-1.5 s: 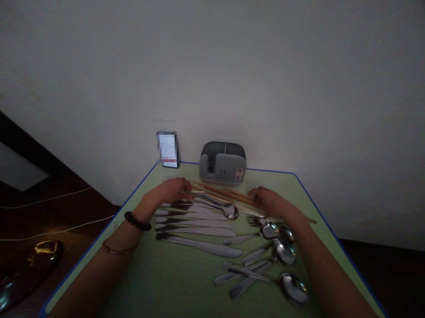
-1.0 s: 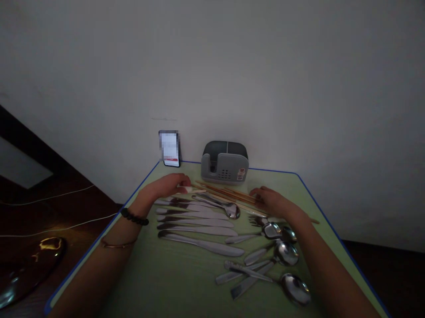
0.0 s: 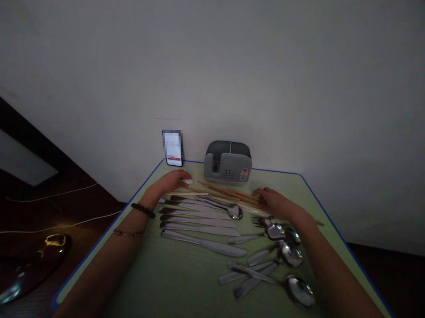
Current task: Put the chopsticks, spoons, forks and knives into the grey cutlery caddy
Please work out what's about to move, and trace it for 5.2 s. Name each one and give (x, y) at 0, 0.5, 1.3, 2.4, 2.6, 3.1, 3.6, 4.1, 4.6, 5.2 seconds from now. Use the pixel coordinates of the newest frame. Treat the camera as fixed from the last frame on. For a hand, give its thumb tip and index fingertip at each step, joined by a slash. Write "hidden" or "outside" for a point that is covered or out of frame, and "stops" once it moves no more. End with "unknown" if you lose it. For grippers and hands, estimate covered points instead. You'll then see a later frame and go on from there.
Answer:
white-handled fork: hidden hidden hidden hidden hidden (223, 147) (221, 167) (215, 191) stops
left hand: (187, 184)/(190, 180) (193, 183)/(195, 177) (218, 177)/(207, 177) (214, 158)/(218, 155) (220, 156)/(218, 159) (222, 141)/(218, 142) (207, 149)/(208, 160) (205, 188)/(206, 187) (205, 189)/(207, 187) (207, 196)/(212, 192)

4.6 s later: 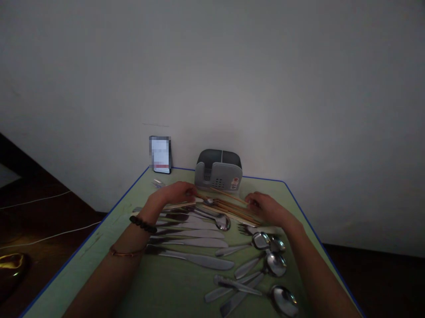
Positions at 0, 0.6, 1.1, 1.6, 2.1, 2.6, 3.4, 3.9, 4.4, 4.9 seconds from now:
white-handled fork: (201, 201) (203, 202) (213, 199) (213, 199) (213, 199) (213, 199) (203, 199) (202, 208) (198, 216) (197, 228)
round steel spoon: (212, 217) (212, 217) (213, 218) (217, 213) (199, 246) (205, 240) stops
left hand: (193, 199)/(195, 196) (195, 206)/(200, 201) (210, 218)/(209, 214) (212, 213)/(209, 213) (191, 240)/(192, 240) (198, 233)/(202, 235) (209, 204)/(214, 197) (201, 207)/(206, 204) (192, 218)/(198, 211) (198, 221)/(205, 222)
right hand: (250, 205)/(246, 206) (244, 219)/(242, 208) (252, 210)/(249, 209) (253, 213)/(250, 209) (251, 213)/(249, 210) (255, 215)/(249, 209) (256, 210)/(252, 209) (254, 211)/(252, 210) (258, 205)/(257, 209) (257, 208)/(257, 213)

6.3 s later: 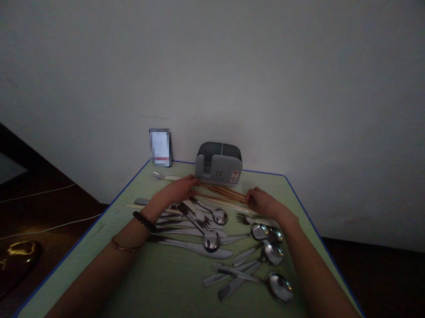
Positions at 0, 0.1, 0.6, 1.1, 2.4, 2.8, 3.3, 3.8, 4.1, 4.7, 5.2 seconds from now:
wooden chopstick: hidden hidden (240, 196) (249, 186) (265, 161) (270, 163) (265, 157) (256, 114) (231, 131) (227, 140) (226, 140)
left hand: (195, 191)/(199, 186) (196, 190)/(201, 183) (195, 191)/(199, 187) (215, 184)/(218, 175) (220, 157)/(220, 158) (234, 182)/(236, 181) (227, 181)/(222, 186) (208, 167)/(208, 154) (204, 164)/(209, 158) (205, 166)/(205, 159) (206, 165)/(204, 158)
right hand: (251, 202)/(247, 201) (248, 200)/(246, 196) (250, 203)/(245, 201) (252, 185)/(244, 185) (264, 157)/(257, 156) (270, 157)/(262, 152) (282, 147)/(275, 151) (257, 101)/(257, 108) (229, 125)/(229, 127) (224, 137)/(227, 138) (224, 138)/(228, 140)

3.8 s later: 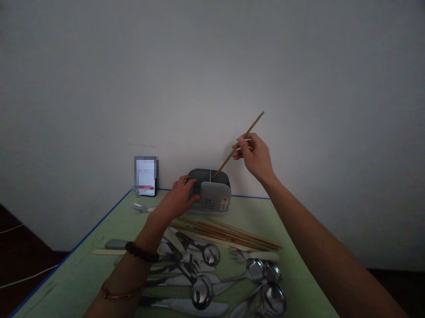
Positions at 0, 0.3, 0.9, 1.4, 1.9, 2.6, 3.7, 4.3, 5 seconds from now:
wooden chopstick: (239, 145) (218, 158) (214, 167) (213, 167) (238, 180) stops
wooden chopstick: hidden hidden hidden hidden hidden (235, 235) (235, 235) (239, 239) (250, 224)
left hand: (196, 195)/(196, 182) (191, 193)/(197, 185) (193, 194)/(193, 187) (194, 193)/(192, 186) (194, 194)/(192, 186) (200, 229)/(203, 223) (181, 226)/(184, 228) (183, 225)/(188, 223) (208, 202)/(208, 200)
right hand: (238, 135)/(239, 140) (216, 153)/(216, 155) (212, 164)/(214, 165) (211, 165)/(216, 166) (220, 167)/(221, 166) (236, 245)/(230, 234) (243, 233)/(235, 232) (238, 235)/(234, 232) (241, 215)/(240, 219)

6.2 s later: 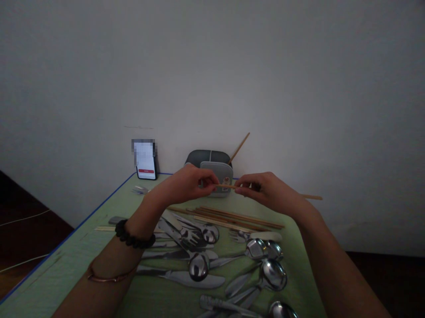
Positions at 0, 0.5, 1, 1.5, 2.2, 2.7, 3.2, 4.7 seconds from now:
wooden chopstick: (262, 192) (260, 190) (261, 191) (261, 190) (260, 167) (242, 160) (249, 159) (277, 148)
left hand: (213, 188)/(217, 186) (215, 187)/(215, 186) (215, 181)/(216, 183) (213, 183)/(212, 183) (211, 181)/(209, 185) (212, 185)/(211, 190) (205, 169)/(203, 163) (210, 172)/(210, 168)
right hand: (235, 189)/(233, 190) (235, 189)/(233, 189) (237, 189)/(234, 190) (238, 186)/(234, 190) (257, 157)/(252, 158) (257, 154)/(255, 156) (269, 146)/(263, 157) (296, 140)/(292, 145)

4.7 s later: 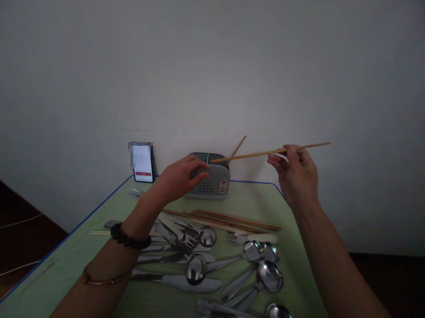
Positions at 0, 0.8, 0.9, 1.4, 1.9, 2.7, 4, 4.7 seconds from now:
wooden chopstick: (271, 152) (246, 165) (245, 166) (234, 149) (231, 155) stops
wooden chopstick: hidden hidden hidden hidden hidden (221, 217) (232, 209) (233, 216)
left hand: (207, 174)/(207, 170) (205, 178)/(210, 166) (205, 177)/(210, 166) (205, 178)/(211, 166) (205, 179)/(210, 166) (189, 216)/(194, 208) (177, 204)/(181, 204) (177, 217)/(181, 213)
right hand: (289, 144)/(286, 148) (249, 162)/(245, 162) (248, 159)/(243, 161) (236, 149)/(231, 150) (237, 164)/(232, 161) (230, 232)/(222, 215) (226, 210)/(220, 207) (243, 224)/(233, 215)

